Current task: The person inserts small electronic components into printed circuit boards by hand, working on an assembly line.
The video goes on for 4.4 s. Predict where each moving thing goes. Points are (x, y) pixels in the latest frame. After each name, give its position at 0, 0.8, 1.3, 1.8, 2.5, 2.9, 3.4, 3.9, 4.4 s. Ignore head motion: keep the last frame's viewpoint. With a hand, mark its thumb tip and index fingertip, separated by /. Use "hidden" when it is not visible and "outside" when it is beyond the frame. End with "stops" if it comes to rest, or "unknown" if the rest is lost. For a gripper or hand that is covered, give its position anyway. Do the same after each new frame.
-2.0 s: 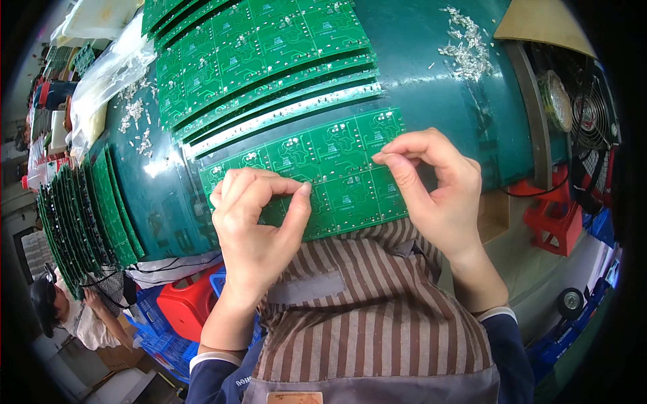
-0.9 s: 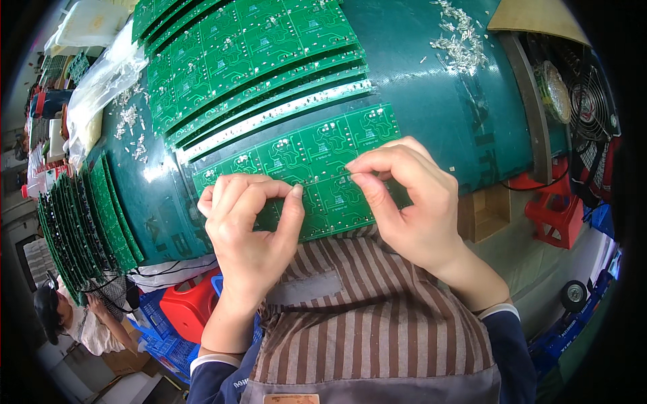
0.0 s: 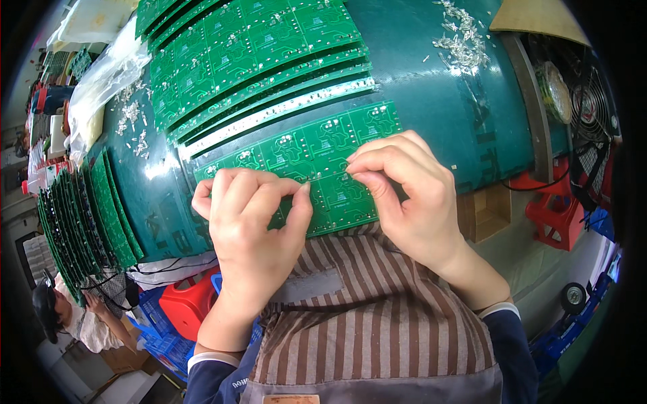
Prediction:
left hand: (297, 190)/(292, 192) (298, 201)/(302, 191) (230, 179)/(225, 173) (168, 157)/(164, 159) (200, 191)/(195, 184) (272, 207)/(269, 203) (260, 202)/(255, 200) (263, 205)/(258, 202) (264, 204)/(260, 203)
right hand: (362, 172)/(364, 168) (364, 171)/(364, 168) (372, 174)/(372, 171) (373, 169)/(372, 168) (376, 168)/(374, 167) (377, 173)/(367, 162) (434, 54)/(445, 55) (414, 156)/(417, 156) (411, 160)/(414, 156)

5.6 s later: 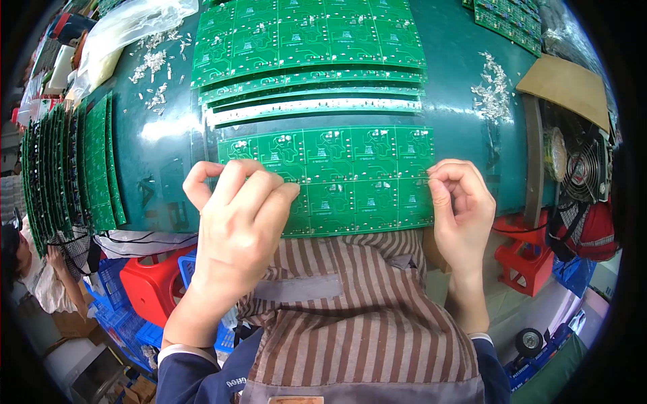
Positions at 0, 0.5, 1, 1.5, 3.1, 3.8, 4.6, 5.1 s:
green circuit board panel: (329, 182) (329, 182) (329, 182) (329, 182) (329, 182) (329, 182) (284, 49) (296, 17)
left hand: (280, 199)/(290, 188) (248, 176)/(246, 167) (157, 113)/(154, 109) (175, 154)/(180, 138) (238, 194)/(235, 189) (246, 197)/(246, 194) (115, 172)/(93, 173) (118, 186)/(96, 179)

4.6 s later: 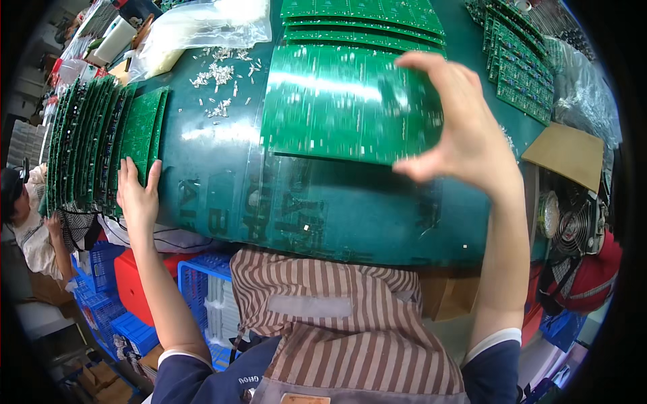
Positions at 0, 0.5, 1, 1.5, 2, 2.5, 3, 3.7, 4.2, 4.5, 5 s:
green circuit board panel: (352, 105) (358, 75) stops
green circuit board panel: (150, 133) (147, 137) (145, 137) (124, 125) (349, 233) (359, 230) (349, 231) stops
left hand: (151, 162)/(126, 155) (150, 176)/(127, 162) (137, 176)/(126, 163) (103, 194)/(99, 172) (305, 273)/(325, 255) (330, 275)/(343, 258) (231, 100)/(220, 85) (259, 142)/(259, 129) (342, 201)/(345, 194) stops
right hand: (405, 161)/(403, 74) (382, 109)/(379, 38) (381, 114)/(385, 43) (492, 129)/(500, 136) (495, 134)/(498, 135) (477, 156)/(477, 153) (402, 196)/(403, 191) (394, 195)/(397, 193) (392, 194)/(393, 190) stops

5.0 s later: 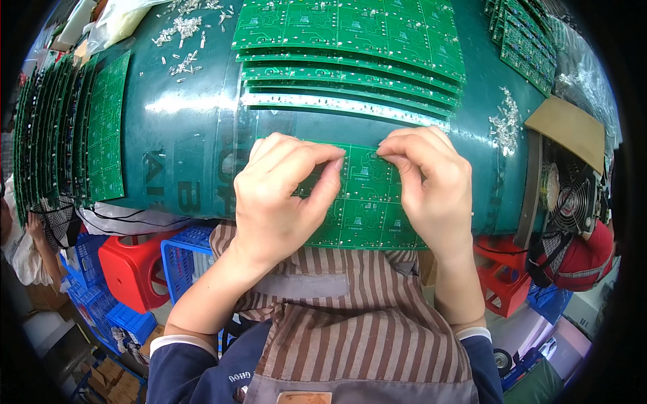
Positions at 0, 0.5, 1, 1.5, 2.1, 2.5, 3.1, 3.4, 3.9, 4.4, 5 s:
small silver electronic component: hidden hidden hidden (479, 131) (485, 125) (416, 154) (413, 154) (415, 157) (414, 160) (412, 155) (413, 160)
left hand: (329, 162)/(334, 153) (319, 164)/(325, 157) (321, 147)/(320, 142) (314, 145)/(307, 142) (310, 145)/(300, 143) (316, 143)/(308, 139) (317, 154)/(322, 145) (318, 159)/(323, 148) (190, 72)/(184, 68) (170, 57)/(167, 59) (265, 154)/(269, 140)
right hand: (398, 158)/(392, 151) (434, 149)/(430, 138) (487, 130)/(491, 131) (481, 132)/(485, 132) (488, 132)/(488, 127) (428, 161)/(430, 160) (420, 160)/(423, 160) (423, 163)/(426, 162) (423, 165)/(426, 162) (420, 163)/(423, 160) (425, 167)/(430, 156)

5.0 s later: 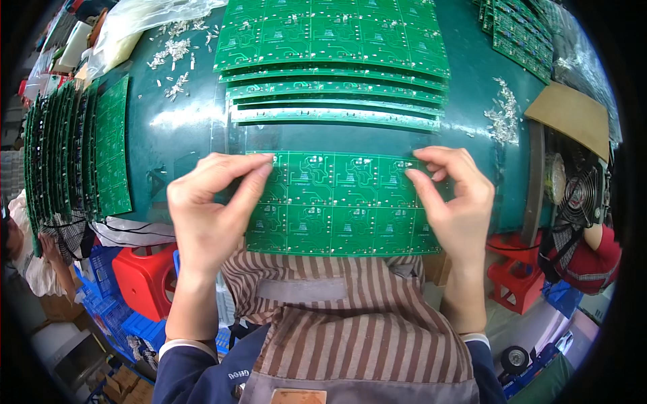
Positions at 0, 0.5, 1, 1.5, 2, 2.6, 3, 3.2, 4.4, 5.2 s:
small silver electronic component: hidden (473, 134) (468, 157) (453, 164) (444, 163) (445, 165) (438, 164) (436, 169) hidden hidden
left hand: (259, 166)/(262, 153) (268, 164)/(271, 152) (266, 160)/(268, 151) (258, 160)/(268, 148) (263, 166)/(267, 150) (187, 119)/(183, 111) (184, 96)/(180, 96) (185, 125)/(182, 121) (344, 219)/(349, 214) (345, 209)/(349, 208)
right hand: (420, 170)/(425, 159) (478, 137)/(482, 136) (477, 155)/(475, 150) (458, 168)/(457, 164) (449, 168)/(450, 165) (454, 171)/(456, 167) (446, 173)/(448, 166) (443, 174)/(446, 164) (440, 194)/(442, 192) (412, 213)/(414, 209)

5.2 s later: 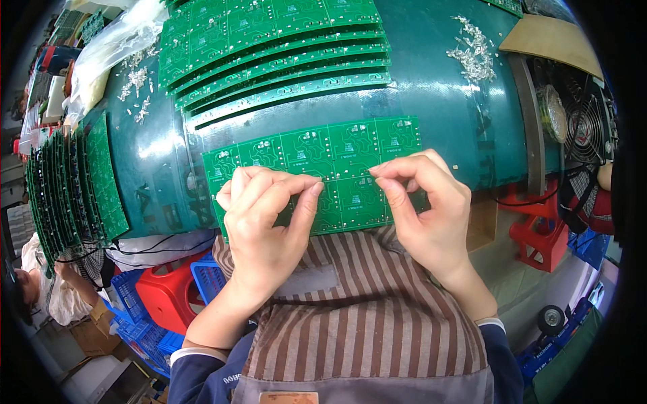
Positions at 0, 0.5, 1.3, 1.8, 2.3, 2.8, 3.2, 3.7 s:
left hand: (312, 188)/(311, 186) (312, 190)/(312, 187) (313, 196)/(317, 188) (310, 198)/(318, 188) (310, 200)/(319, 189) (258, 178)/(260, 173) (147, 120)/(143, 121) (154, 135)/(149, 131)

